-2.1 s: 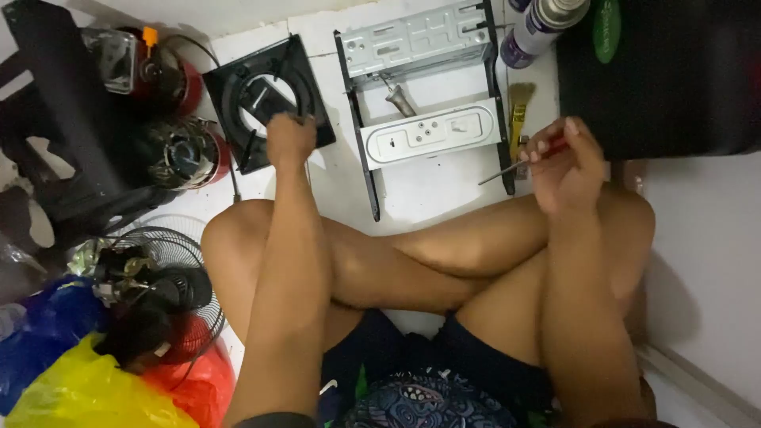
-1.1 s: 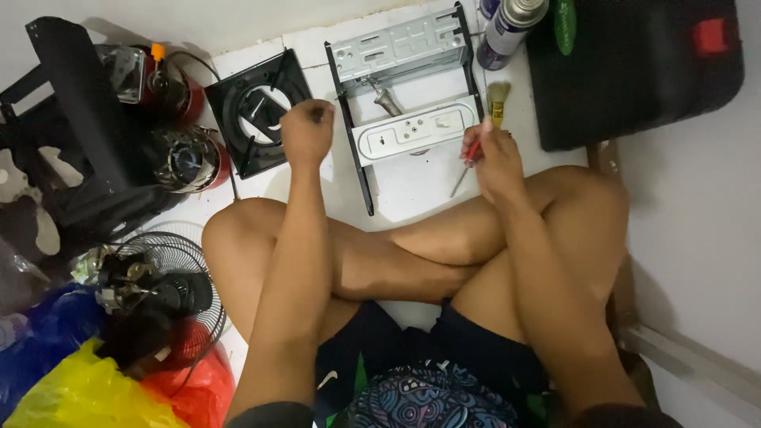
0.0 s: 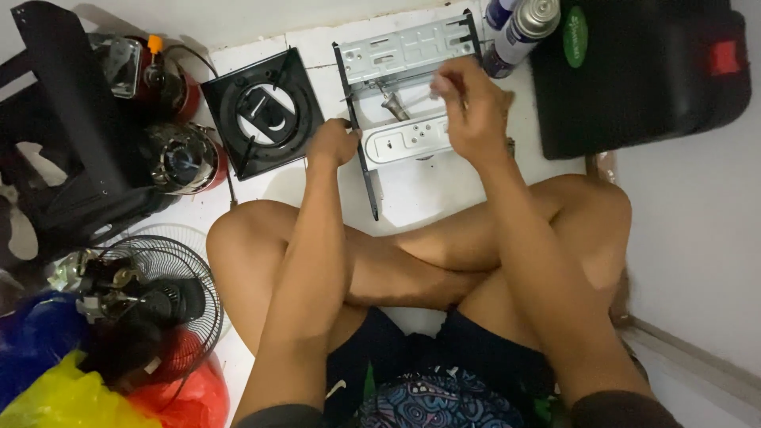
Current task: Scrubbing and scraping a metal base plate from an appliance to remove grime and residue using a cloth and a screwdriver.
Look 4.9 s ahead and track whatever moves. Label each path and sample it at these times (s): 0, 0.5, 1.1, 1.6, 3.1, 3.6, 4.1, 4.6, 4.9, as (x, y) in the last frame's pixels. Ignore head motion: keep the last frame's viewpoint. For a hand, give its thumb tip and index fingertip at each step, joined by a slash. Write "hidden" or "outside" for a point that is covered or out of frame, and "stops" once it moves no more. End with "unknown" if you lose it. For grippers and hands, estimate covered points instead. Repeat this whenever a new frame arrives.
red-handled screwdriver: (433, 95) (379, 70) (376, 69) (388, 69) (395, 76) (462, 104) (494, 165) (506, 173) (473, 177)
metal burner head with tube: (395, 106) (395, 106) (395, 106) (395, 106) (395, 106) (395, 106) (395, 106) (395, 106) (441, 181)
oblong silver metal plate: (410, 139) (410, 139) (410, 139) (423, 138) (421, 133) (416, 133) (425, 144) stops
left hand: (355, 134)/(348, 130) (353, 132)/(351, 138) (346, 134)/(351, 130) (391, 147)/(390, 120) (388, 149)/(391, 134) (379, 145)/(380, 118) (358, 156)/(353, 159) stops
right hand: (438, 81)/(438, 73) (381, 61)/(375, 58) (376, 55)/(376, 59) (390, 54)/(384, 50) (378, 52)/(383, 55) (452, 77)/(451, 71) (495, 144)/(495, 143) (500, 159)/(494, 156) (468, 167)/(462, 168)

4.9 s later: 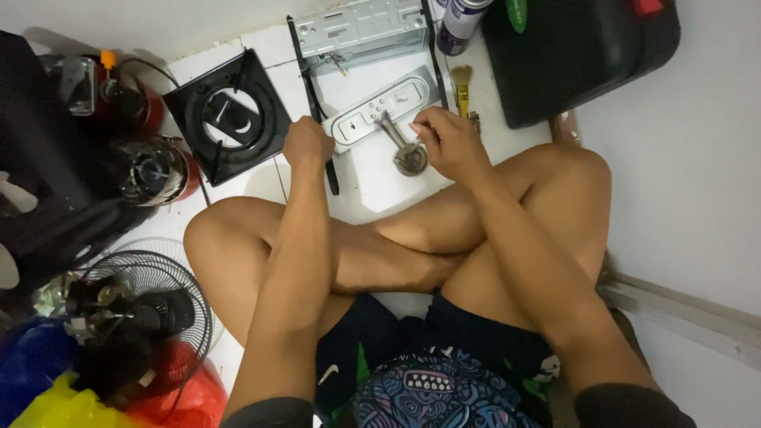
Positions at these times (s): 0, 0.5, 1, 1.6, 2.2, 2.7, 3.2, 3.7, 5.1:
red-handled screwdriver: (426, 134) (442, 122) (435, 138) (422, 127) (420, 123) (414, 123) (405, 128) (425, 104) (434, 124)
metal burner head with tube: (405, 151) (401, 130) (400, 115) (380, 114) (417, 126) (397, 123) (389, 131) (407, 110) (407, 123)
left hand: (320, 135)/(319, 141) (321, 134)/(318, 139) (322, 135)/(319, 138) (314, 118)/(307, 116) (348, 126)/(358, 103) (333, 122)/(340, 103) (393, 147)/(391, 110) (383, 136)/(380, 123) (383, 153)/(386, 112)
right hand: (419, 125)/(414, 127) (440, 125)/(442, 122) (447, 146)/(445, 140) (426, 131)/(430, 137) (438, 128)/(440, 126) (430, 130)/(441, 118) (425, 136)/(441, 125) (441, 119)/(460, 106) (434, 126)/(454, 116)

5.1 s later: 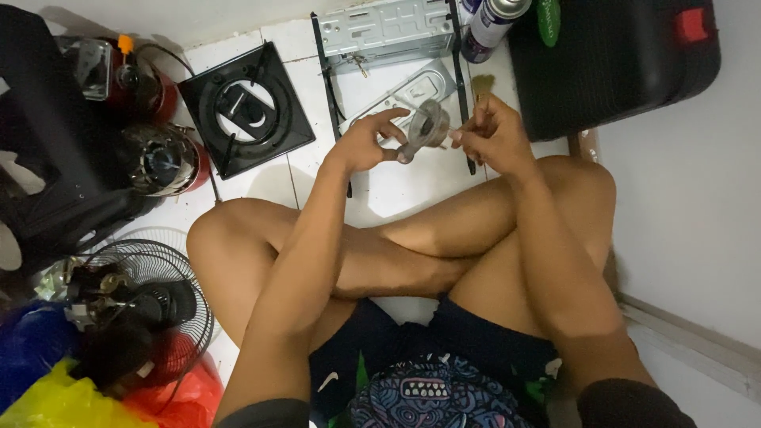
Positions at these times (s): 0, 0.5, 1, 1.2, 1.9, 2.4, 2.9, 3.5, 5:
red-handled screwdriver: (457, 133) (449, 121) (430, 132) (454, 136) (439, 128) (440, 128) (465, 137) (474, 141) (650, 204)
metal burner head with tube: (424, 127) (445, 123) (420, 136) (429, 131) (410, 128) (403, 122) (412, 129) stops
left hand: (401, 158)/(408, 117) (385, 156)/(385, 126) (414, 166)/(416, 115) (417, 152)/(416, 137) (370, 134)/(362, 123) (368, 133)/(363, 123) (367, 127)/(361, 120) (366, 124)/(362, 120) (365, 121)/(363, 115)
right hand: (457, 135)/(478, 127) (469, 132)/(485, 128) (451, 143)/(469, 139) (461, 135)/(479, 132) (458, 135)/(469, 135) (454, 133)/(463, 132) (486, 143)/(491, 139) (489, 147)/(493, 144) (635, 210)/(643, 235)

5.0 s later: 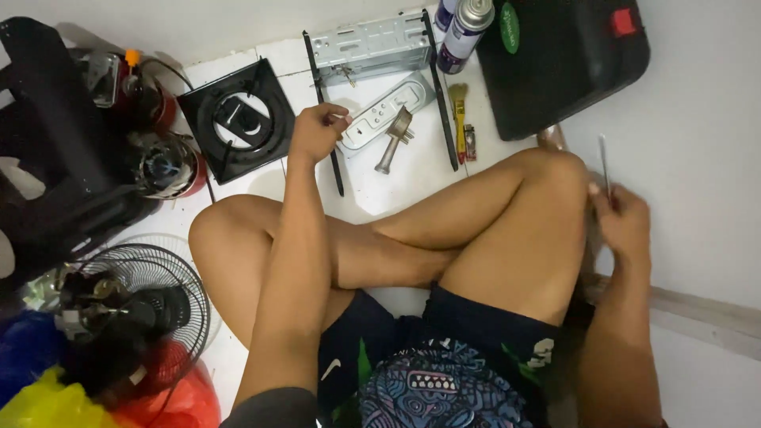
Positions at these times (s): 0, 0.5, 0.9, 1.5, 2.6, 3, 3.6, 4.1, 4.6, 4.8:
red-handled screwdriver: (608, 184) (668, 188) (744, 193) (466, 117) (450, 139) (443, 139) (446, 132) (456, 127) (447, 128) (448, 131)
metal burner head with tube: (397, 131) (397, 131) (397, 131) (397, 131) (397, 131) (397, 131) (394, 130) (395, 130) (375, 111) (375, 115)
light blue cloth: hidden hidden (649, 176) (386, 158) (370, 186) (371, 189) stops
left hand: (347, 121)/(345, 117) (336, 113)/(336, 107) (329, 112)/(330, 104) (388, 147)/(395, 122) (353, 148)/(339, 156) (364, 149)/(344, 152) (376, 166)/(357, 143) (381, 161)/(363, 148) (381, 162)/(361, 152) (375, 162)/(358, 153)
right hand: (595, 190)/(605, 213) (598, 221)/(599, 217) (664, 205)/(687, 188) (444, 138)/(438, 128) (426, 145)/(426, 145) (421, 147)/(424, 146) (426, 144)/(427, 146) (432, 142)/(434, 141) (425, 148)/(431, 144) (427, 152)/(437, 139)

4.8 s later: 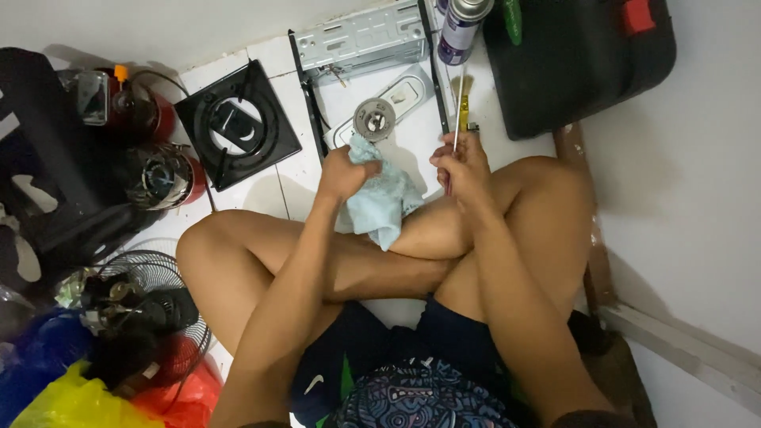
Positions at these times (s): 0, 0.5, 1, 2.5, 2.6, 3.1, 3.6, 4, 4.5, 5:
red-handled screwdriver: (457, 133) (439, 137) (436, 141) (416, 147) (423, 148) (426, 147) (429, 150) (432, 137) (433, 135) (429, 142)
metal burner head with tube: (373, 120) (375, 112) (363, 103) (361, 103) (366, 101) (370, 111) (388, 110) (409, 109) (399, 105) (394, 109)
light blue cloth: (380, 196) (384, 190) (382, 165) (376, 153) (382, 153) (385, 167) (394, 166) (401, 159) (395, 166) (387, 159)
left hand: (378, 167)/(363, 156) (388, 159)/(358, 143) (380, 150)/(371, 143) (341, 121)/(349, 118) (340, 121)/(358, 117) (392, 143)/(338, 127) (392, 139)/(342, 112) (404, 156)/(354, 109) (397, 150)/(388, 149) (394, 149)/(369, 136)
right hand: (433, 157)/(444, 141) (431, 158)/(433, 137) (429, 160)/(436, 148) (388, 172)/(400, 145) (391, 169)/(407, 146) (401, 157)/(412, 155) (410, 160)/(414, 160) (411, 149)/(415, 159) (414, 147)/(421, 160) (403, 150)/(417, 160)

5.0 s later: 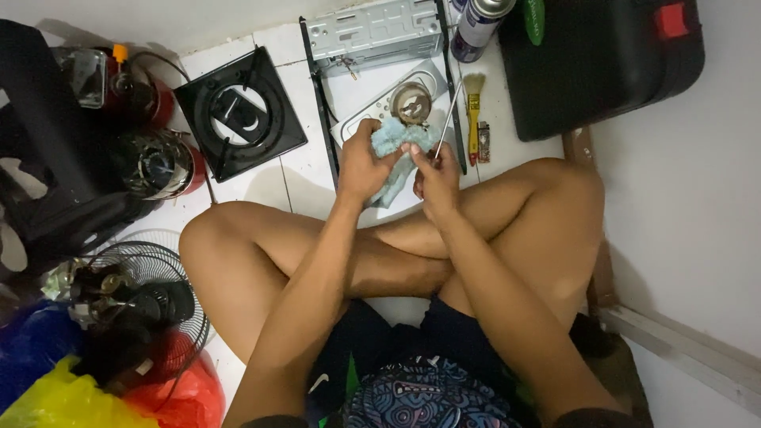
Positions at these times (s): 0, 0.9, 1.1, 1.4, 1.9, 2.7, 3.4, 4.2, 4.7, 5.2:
red-handled screwdriver: (441, 139) (447, 134) (437, 136) (447, 137) (457, 129) (456, 157) (454, 155) (460, 147) (461, 132) (442, 150)
metal burner head with tube: (410, 103) (420, 104) (415, 110) (404, 110) (397, 108) (407, 101) (408, 100) (411, 100) (408, 98) (387, 118)
light blue cloth: (398, 155) (399, 168) (397, 178) (403, 183) (386, 164) (386, 151) (381, 141) (380, 134) (379, 129) (355, 140)
left hand: (407, 145)/(382, 129) (421, 151)/(402, 142) (418, 164)/(404, 140) (414, 173)/(402, 140) (403, 164)/(394, 137) (405, 141)/(389, 119) (399, 139)/(384, 137) (392, 132)/(384, 132) (392, 139)/(379, 126) (362, 157)/(353, 151)
right hand: (415, 146)/(428, 157) (430, 141)/(427, 146) (424, 147)/(419, 149) (424, 144)/(420, 152) (423, 146)/(440, 139) (462, 179)/(467, 168) (463, 176)/(463, 166) (477, 168)/(470, 164) (474, 136)/(476, 164) (451, 160)/(472, 192)

